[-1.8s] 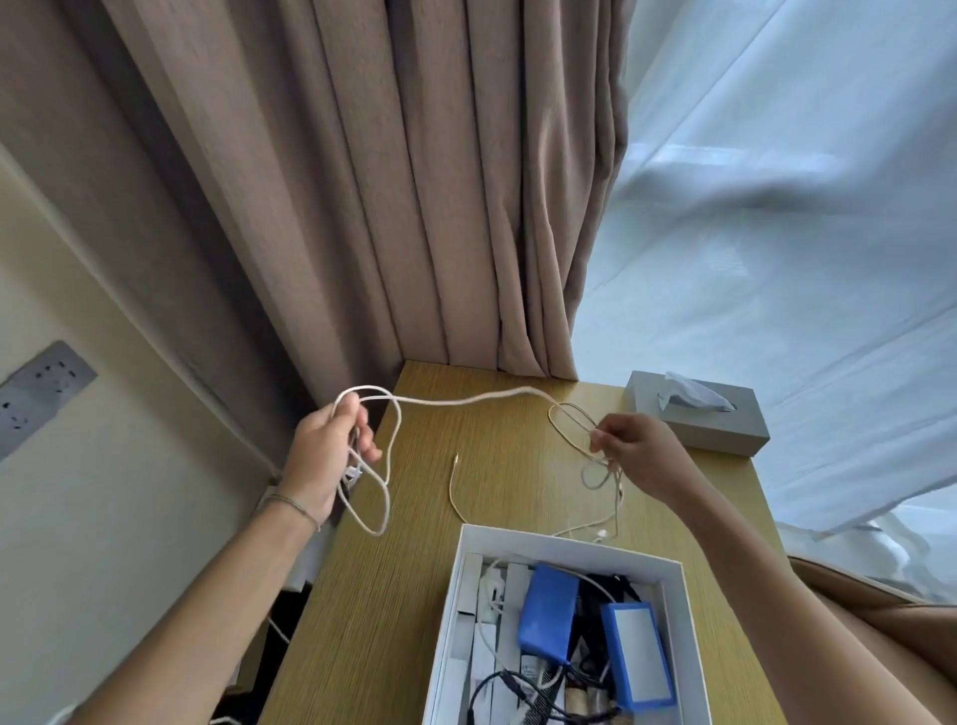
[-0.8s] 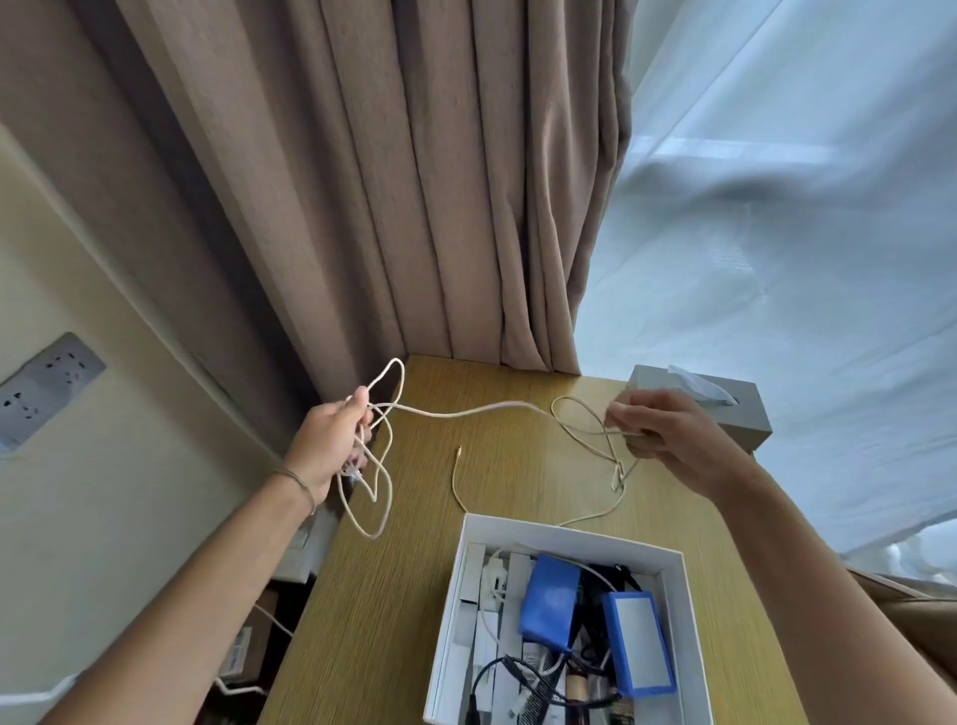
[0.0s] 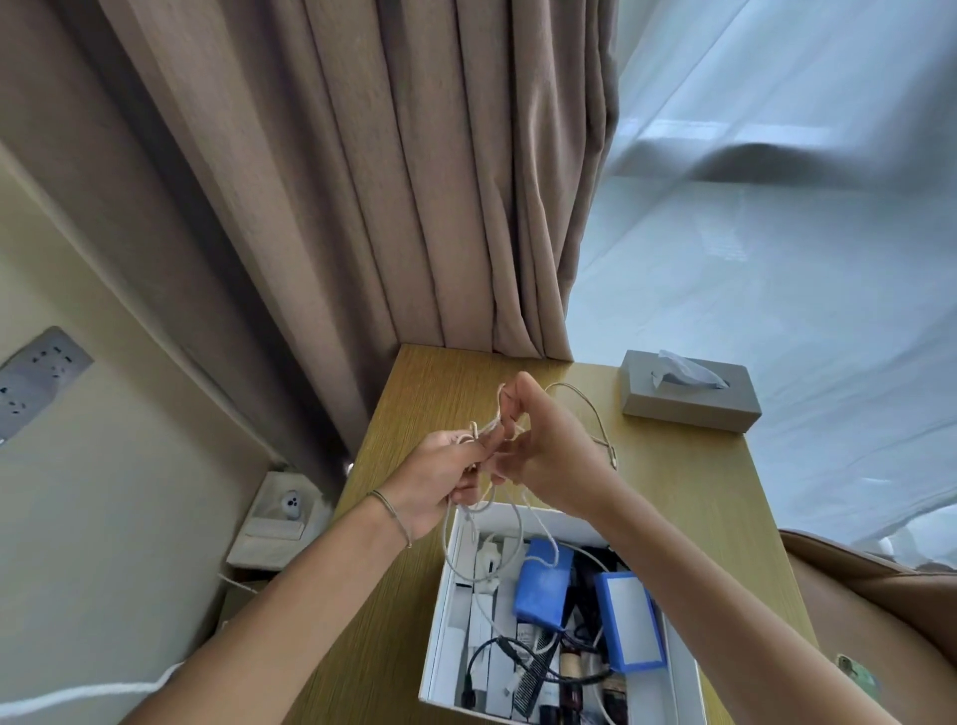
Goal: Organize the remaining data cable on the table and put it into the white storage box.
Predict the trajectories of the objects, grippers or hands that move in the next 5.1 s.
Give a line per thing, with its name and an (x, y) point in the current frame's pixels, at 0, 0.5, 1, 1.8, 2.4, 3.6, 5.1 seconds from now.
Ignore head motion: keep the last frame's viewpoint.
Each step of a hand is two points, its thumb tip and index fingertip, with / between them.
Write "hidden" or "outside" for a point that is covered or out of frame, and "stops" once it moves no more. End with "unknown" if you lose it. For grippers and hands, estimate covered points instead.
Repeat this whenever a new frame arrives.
white data cable: (481, 463) (495, 452) (507, 488) (530, 576) (535, 612) (526, 615) (526, 615)
beige data cable: (592, 413) (592, 413) (592, 413) (592, 413) (592, 413) (631, 432) (551, 344)
left hand: (508, 432)/(499, 455) (514, 396)/(487, 455) (507, 425)/(477, 457) (503, 528)/(515, 582) (519, 577)/(489, 596) (611, 482)/(597, 481) (449, 258)/(466, 272)
right hand: (491, 461)/(510, 421) (484, 498)/(492, 419) (531, 578)/(529, 588) (610, 590)/(598, 599) (598, 588)/(594, 595) (664, 482)/(651, 479) (590, 407)/(594, 429)

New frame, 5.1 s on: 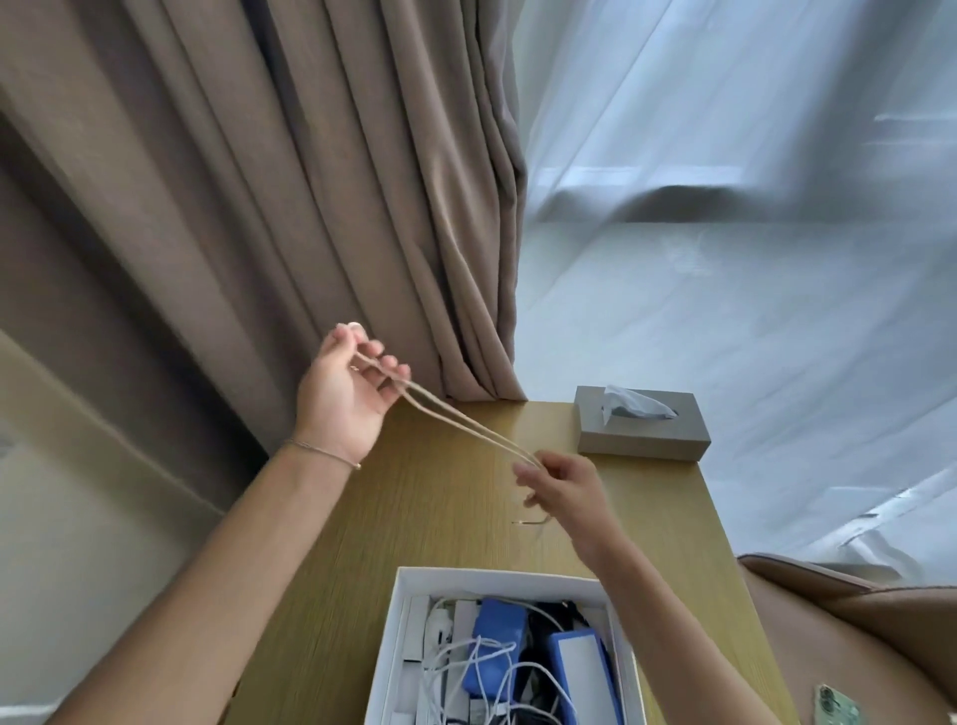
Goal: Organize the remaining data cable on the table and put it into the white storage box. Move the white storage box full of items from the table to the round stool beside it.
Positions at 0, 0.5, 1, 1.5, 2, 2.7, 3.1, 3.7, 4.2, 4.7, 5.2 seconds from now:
beige data cable: (446, 414) (446, 518) (474, 520) (503, 612) (532, 683) (483, 658) (483, 658) hidden hidden hidden hidden
white storage box: (505, 658) (505, 658) (505, 658) (505, 658) (505, 658) (505, 658) (508, 692) (505, 684) (522, 703) outside outside
left hand: (349, 328)/(363, 343) (391, 388)/(404, 407) (516, 560)/(512, 525) (503, 633)/(507, 628) (531, 703)/(525, 651) (443, 662)/(450, 633) (371, 652)/(342, 705) (381, 669)/(362, 707) (386, 647)/(357, 685) (439, 717)/outside outside
right hand: (511, 465)/(515, 489) (517, 431)/(514, 458) (490, 493)/(470, 464) (543, 593)/(521, 579) (581, 640)/(559, 624) (580, 641)/(590, 675) (626, 685)/outside (649, 697)/outside outside outside unknown

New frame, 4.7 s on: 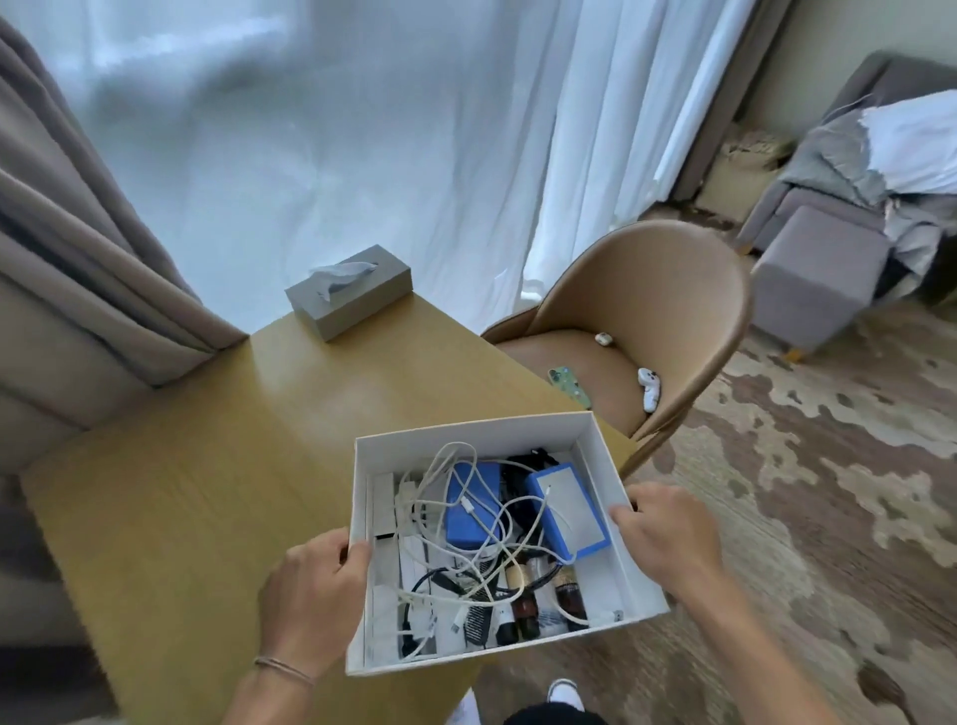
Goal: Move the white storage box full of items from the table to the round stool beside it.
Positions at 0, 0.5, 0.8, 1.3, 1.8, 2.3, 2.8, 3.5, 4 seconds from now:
white storage box: (496, 541) (799, 696) outside outside hidden hidden hidden hidden hidden
left hand: (358, 544)/(342, 587) (612, 581)/(588, 620) (866, 723)/outside outside outside unknown
right hand: (625, 510)/(650, 530) outside outside unknown

